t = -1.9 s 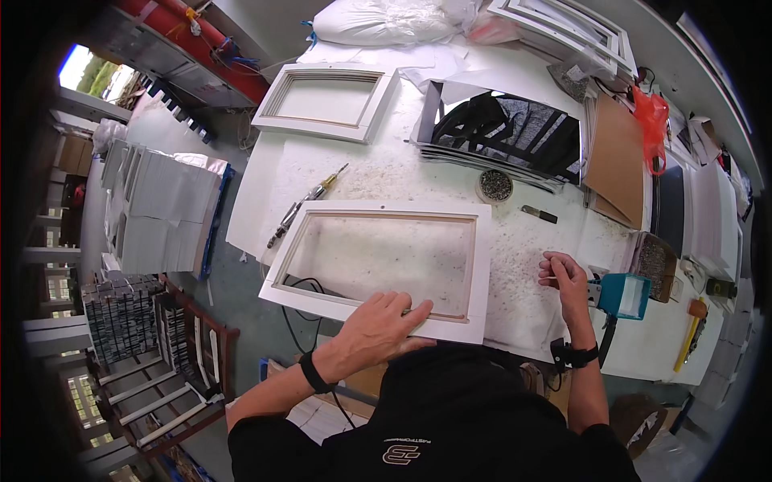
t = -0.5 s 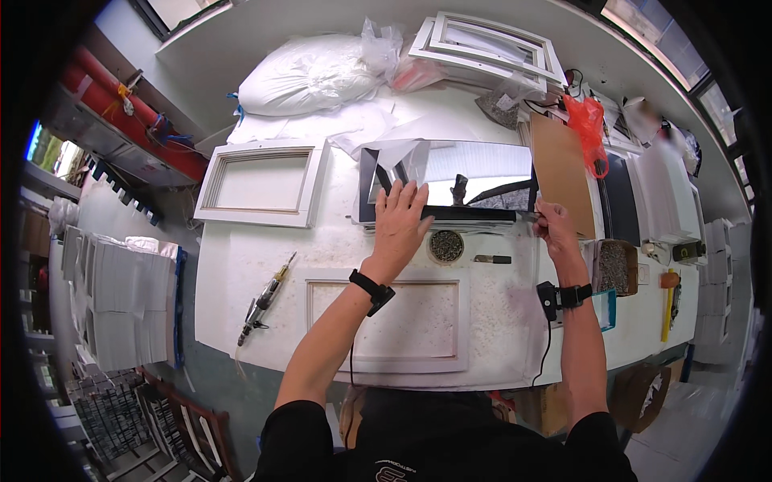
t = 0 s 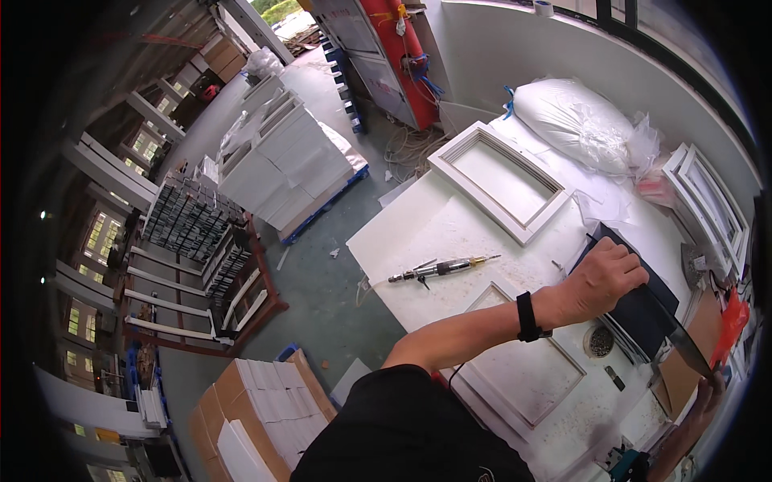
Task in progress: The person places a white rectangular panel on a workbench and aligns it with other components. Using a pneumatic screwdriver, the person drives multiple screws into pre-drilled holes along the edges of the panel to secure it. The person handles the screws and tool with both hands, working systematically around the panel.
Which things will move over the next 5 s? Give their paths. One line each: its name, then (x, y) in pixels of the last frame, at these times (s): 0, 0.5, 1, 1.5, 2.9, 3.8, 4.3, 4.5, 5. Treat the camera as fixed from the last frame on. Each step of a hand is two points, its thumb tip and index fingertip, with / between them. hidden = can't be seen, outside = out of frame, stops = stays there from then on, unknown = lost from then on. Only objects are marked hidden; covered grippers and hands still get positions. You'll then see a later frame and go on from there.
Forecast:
mirror panel with dark back: (651, 301) (545, 384) (521, 357) (517, 353) stops
teal glue roller with black handle: (627, 464) (627, 464) (627, 464) (627, 464) (627, 464) (631, 464) (627, 450) (618, 430) (601, 401)
left hand: (628, 279)/(637, 280) (491, 293)/(495, 287) (446, 311)/(449, 301) (448, 313)/(451, 303) (504, 378)/(527, 344) (596, 460)/(623, 435) (583, 446)/(582, 440) (546, 427)/(541, 422) (449, 322)/(447, 306)
right hand: (714, 383)/(715, 371) (604, 415)/(598, 408) (575, 383)/(570, 380) (569, 380)/(564, 377) (556, 406)/(560, 410) (603, 480)/outside (604, 475)/(615, 474) (598, 458)/(609, 457) (595, 430)/(602, 433)

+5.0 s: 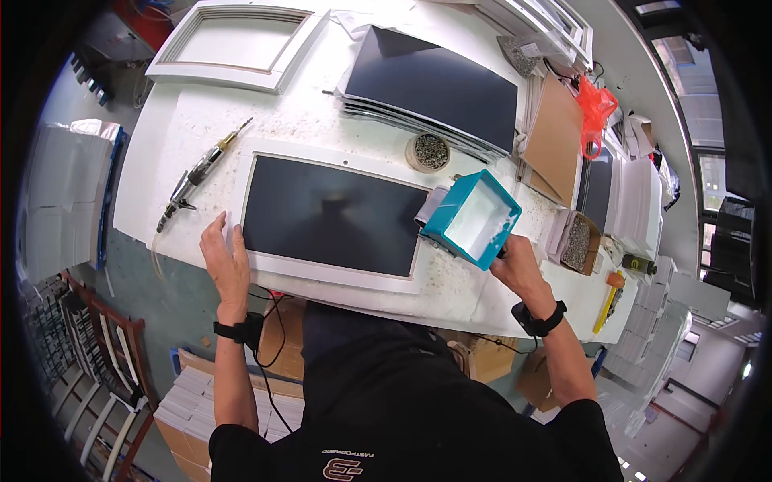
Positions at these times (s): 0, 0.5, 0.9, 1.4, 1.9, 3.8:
teal glue roller with black handle: (472, 219) (456, 217) (445, 215) (374, 189) (281, 154) (289, 205)
left hand: (236, 229)/(223, 214) (243, 228)/(227, 211) (242, 227)/(228, 211) (246, 227)/(231, 211) (247, 225)/(232, 211) (218, 226)/(209, 206)
right hand: (485, 253)/(495, 252) (475, 245)/(481, 236) (467, 238)/(473, 231) (399, 215)/(402, 200) (310, 184)/(317, 170) (315, 240)/(318, 226)

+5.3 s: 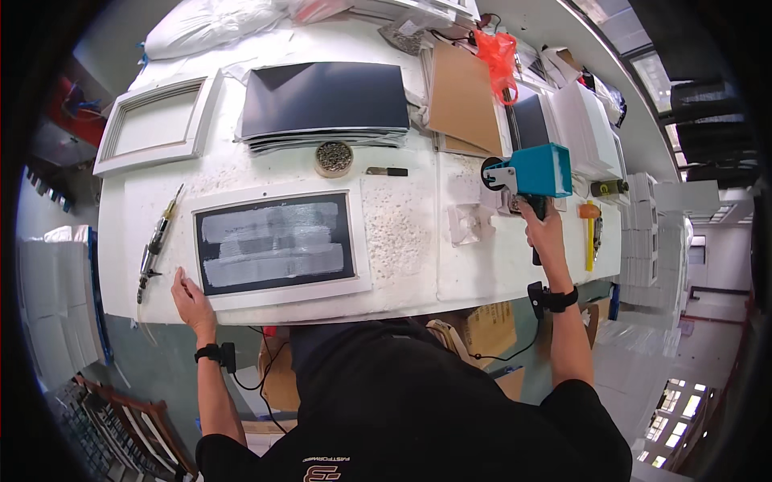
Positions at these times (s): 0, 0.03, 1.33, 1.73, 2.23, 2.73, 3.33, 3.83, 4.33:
teal glue roller with black handle: (536, 172) (539, 174) (503, 224) (505, 226) (507, 225) (507, 225) (507, 225) (507, 225) hidden
backing board, white with brown reverse: (463, 99) (463, 99) (463, 99) (463, 99) (463, 99) (468, 103) (493, 95) (538, 83) (493, 171)
left hand: (187, 276)/(178, 264) (187, 277)/(178, 265) (183, 278)/(183, 284) (330, 227)/(334, 258) (432, 128)/(412, 119) (426, 127)/(421, 138) (452, 100)/(451, 109) (481, 130)/(481, 143) (408, 285)/(406, 288)
right hand: (523, 203)/(526, 208) (524, 204)/(528, 210) (486, 251)/(495, 249) (488, 258)/(497, 253) (496, 320)/(503, 314) (482, 325)/(486, 318) (470, 337)/(470, 332) (496, 273)/(506, 244) (460, 295)/(476, 269)

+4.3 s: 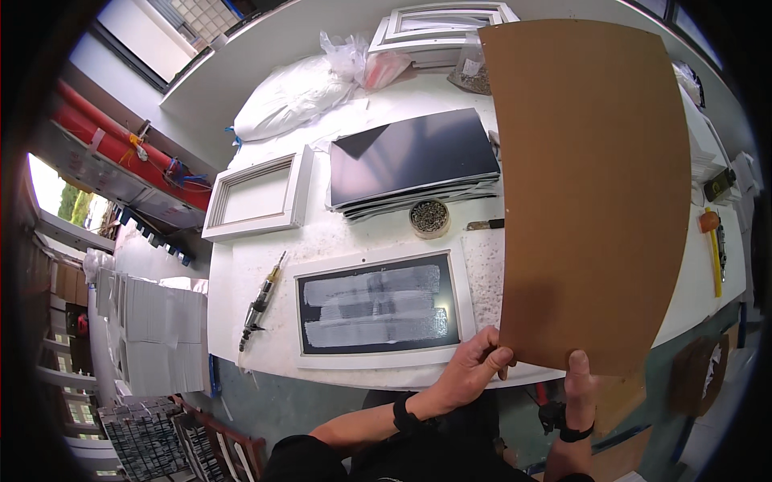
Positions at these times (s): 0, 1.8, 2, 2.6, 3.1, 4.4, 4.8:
backing board, white with brown reverse: (587, 193) (311, 387) (333, 373) (363, 391) (357, 388) (432, 270) (430, 260)
left hand: (506, 350)/(506, 353) (264, 430)/(273, 411) (273, 428)/(282, 410) (275, 415)/(295, 411) (277, 399)/(296, 396) (288, 360)/(290, 358) (295, 360)/(294, 359)
right hand: (570, 356)/(592, 321) (411, 425)/(412, 383) (447, 392)/(454, 364) (457, 401)/(473, 367) (437, 395)/(443, 365) (489, 304)/(503, 271) (481, 282)/(492, 252)

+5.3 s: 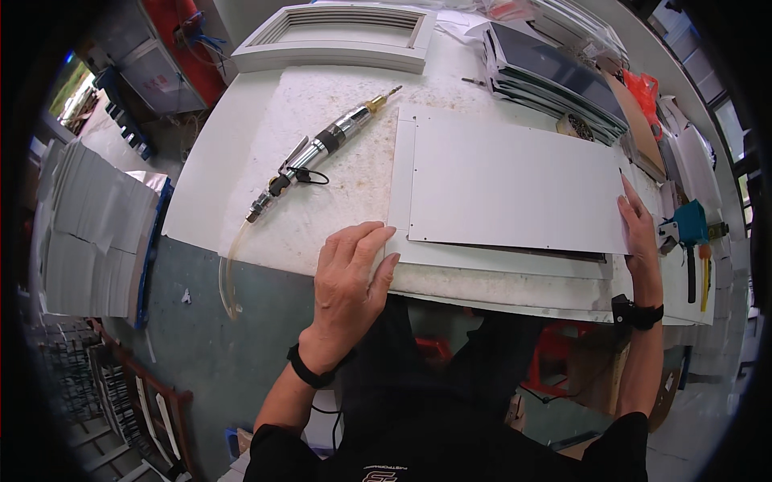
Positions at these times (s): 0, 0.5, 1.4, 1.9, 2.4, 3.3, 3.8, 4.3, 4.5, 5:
backing board, white with brown reverse: (521, 186) (516, 188) (515, 213) (516, 204) (518, 204) (508, 201) (515, 199) stops
left hand: (388, 258)/(389, 229) (402, 260)/(412, 227) (389, 261)/(404, 230) (577, 196)/(583, 168) (574, 202)/(575, 167) (446, 189)/(420, 128) (449, 185)/(430, 124) (407, 261)/(413, 202) (401, 280)/(409, 223) (406, 283)/(416, 226)
right hand: (621, 197)/(620, 180) (616, 201)/(615, 184) (579, 221)/(590, 196) (578, 218)/(587, 195) (578, 248)/(589, 197) (590, 263)/(597, 214) (520, 259)/(526, 185) (430, 233)/(419, 147) (419, 215)/(422, 128) (412, 200)/(435, 134)

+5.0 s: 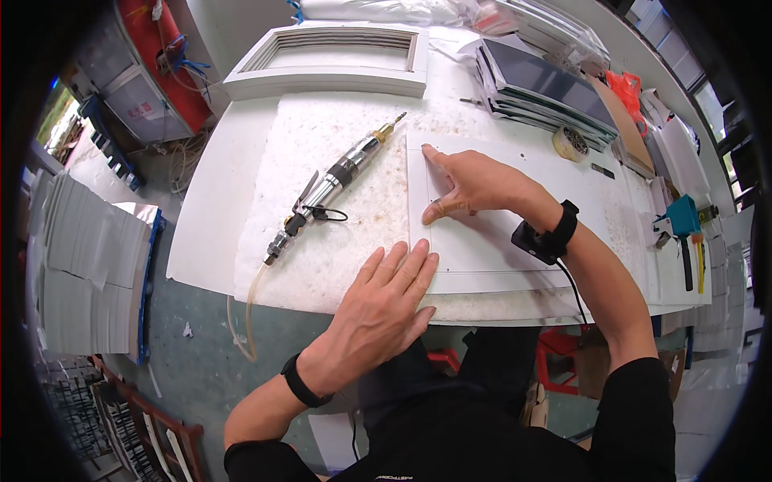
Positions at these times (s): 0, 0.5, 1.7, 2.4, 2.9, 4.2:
silver pneumatic screwdriver: (332, 183) (344, 180) (685, 229) (713, 215) (683, 196) (671, 194)
pinch of small screws: hidden hidden hidden hidden (567, 141) (554, 191)
left hand: (427, 311)/(435, 256) (453, 296)/(450, 261) (408, 378)/(412, 348) (579, 142)/(573, 139) (561, 136)/(562, 134) (539, 185)/(542, 180)
right hand: (425, 230)/(438, 159) (388, 167)/(340, 146) (693, 176)/(671, 152) (699, 190)/(695, 183) (664, 180)/(664, 178) (656, 182)/(653, 177)

